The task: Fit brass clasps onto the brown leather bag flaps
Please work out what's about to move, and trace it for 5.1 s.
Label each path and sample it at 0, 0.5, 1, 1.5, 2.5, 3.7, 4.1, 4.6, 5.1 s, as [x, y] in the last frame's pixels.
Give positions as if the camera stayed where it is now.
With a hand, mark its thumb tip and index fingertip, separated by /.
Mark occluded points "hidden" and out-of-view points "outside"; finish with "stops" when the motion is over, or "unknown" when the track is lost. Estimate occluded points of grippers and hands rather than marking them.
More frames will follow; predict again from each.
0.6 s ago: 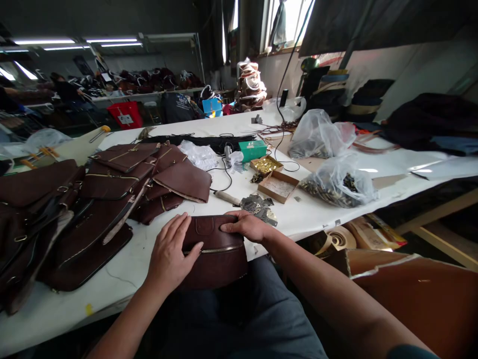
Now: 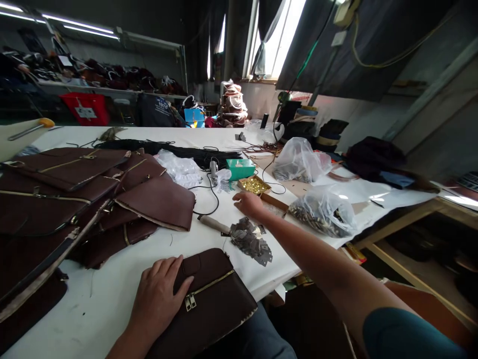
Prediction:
brown leather bag piece with zipper: [205, 301] [202, 298] [212, 342] stops
brass clasp: hidden [240, 199] [207, 268] [202, 345] outside outside outside outside outside
left hand: [187, 274]/[184, 257] [188, 270]/[184, 259] [198, 280]/[192, 258] outside/[186, 321] outside/[204, 344] outside/[179, 331] outside/[198, 351] outside outside
right hand: [235, 207]/[232, 203] [241, 200]/[240, 199] [214, 267]/[212, 257] [218, 347]/[206, 325] outside outside outside outside outside

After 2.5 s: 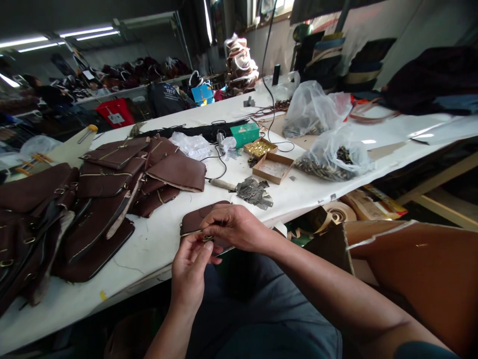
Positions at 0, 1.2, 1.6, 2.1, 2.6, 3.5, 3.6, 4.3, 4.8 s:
brown leather bag piece with zipper: [200, 223] [200, 223] [200, 223] [200, 223] [200, 223] [201, 233] [200, 235] [224, 234] [241, 231]
brass clasp: [205, 237] [203, 239] [204, 243] [206, 253] [205, 268] [211, 212] [211, 213] [219, 233] [230, 241]
left hand: [210, 241]/[206, 235] [198, 248]/[188, 224] [195, 246]/[199, 232] [198, 249]/[204, 247] [191, 267]/[200, 271] [198, 219]/[199, 215] [199, 220]/[201, 217] [210, 236]/[214, 219] [217, 246]/[229, 229]
right hand: [203, 231]/[202, 236] [203, 242]/[205, 242] [206, 247]/[207, 248] [204, 262]/[210, 256] [203, 280]/[209, 275] [209, 215]/[212, 218] [208, 215]/[212, 219] [218, 233]/[222, 238] [231, 242]/[235, 249]

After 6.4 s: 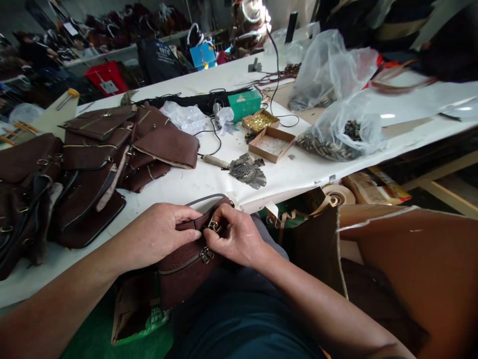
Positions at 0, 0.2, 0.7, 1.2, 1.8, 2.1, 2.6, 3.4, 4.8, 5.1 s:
brown leather bag piece with zipper: [191, 261] [191, 262] [194, 258] [205, 230] [198, 234] [196, 234] [197, 236] [200, 276] [193, 267] [188, 255]
brass clasp: [214, 226] [214, 227] [208, 226] [209, 234] [202, 244] [202, 244] [203, 251] [202, 238] [191, 225] [186, 218]
left hand: [199, 232]/[207, 223] [200, 233]/[203, 229] [199, 230]/[209, 223] [201, 232]/[207, 226] [191, 238]/[204, 236] [190, 239]/[190, 232] [192, 243]/[194, 245] [198, 236]/[196, 232] [188, 229]/[188, 218] [179, 228]/[177, 214]
right hand: [209, 231]/[217, 228] [211, 233]/[218, 231] [202, 230]/[216, 230] [217, 231]/[215, 212] [208, 238]/[210, 231] [209, 240]/[210, 231] [211, 248]/[212, 238] [205, 233]/[204, 229] [195, 221]/[204, 234] [185, 223]/[194, 222]

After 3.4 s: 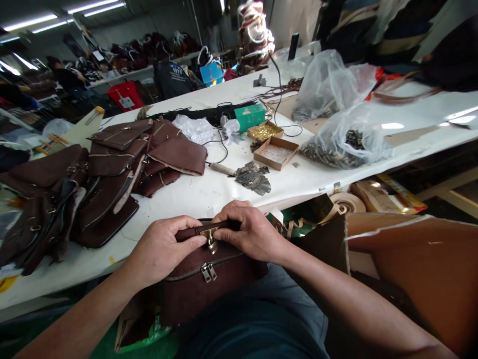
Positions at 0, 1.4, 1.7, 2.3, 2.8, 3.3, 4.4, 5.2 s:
brown leather bag piece with zipper: [208, 273] [201, 265] [197, 253] [187, 271] [191, 275] [191, 264] [190, 249] [187, 219]
brass clasp: [210, 238] [200, 226] [196, 219] [187, 229] [189, 230] [186, 226] [190, 220] hidden
left hand: [206, 236]/[204, 233] [197, 229]/[197, 220] [190, 228]/[187, 217] [182, 236]/[180, 224] [183, 235]/[182, 225] [180, 232]/[182, 223] [182, 230]/[182, 220] [200, 263]/[208, 244]
right hand: [213, 233]/[212, 229] [203, 222]/[212, 235] [195, 223]/[202, 224] [189, 227]/[198, 236] [193, 227]/[201, 240] [185, 227]/[195, 240] [190, 222]/[198, 231] [203, 224]/[207, 227]

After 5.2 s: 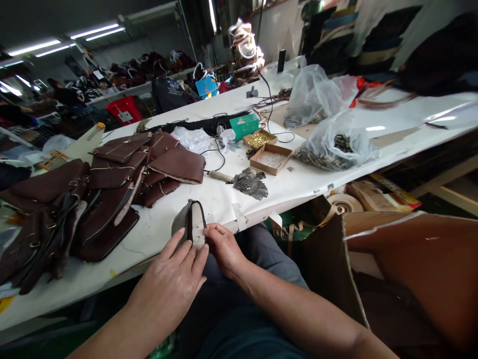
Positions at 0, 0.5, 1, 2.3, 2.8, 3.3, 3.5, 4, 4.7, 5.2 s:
small metal backing plate: hidden hidden hidden [231, 173] [210, 232] stops
left hand: [203, 269]/[210, 249] [206, 255]/[209, 244] [208, 252]/[215, 235] stops
right hand: [204, 230]/[207, 233] [215, 229]/[218, 230] [217, 232]/[221, 234] [231, 173]/[233, 175] [211, 229]/[211, 230] [213, 227]/[210, 229] [215, 227]/[210, 229] [216, 227]/[211, 230] stops

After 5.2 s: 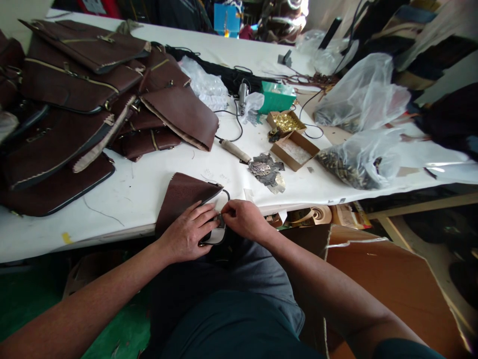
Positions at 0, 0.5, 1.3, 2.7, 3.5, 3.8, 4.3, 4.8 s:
right hand: [227, 216]/[223, 218] [227, 215]/[224, 217] [228, 216]/[225, 217] [224, 218]/[225, 221] [223, 218]/[224, 215] [222, 221]/[225, 222] [220, 226]/[224, 226] [222, 217]/[226, 218]

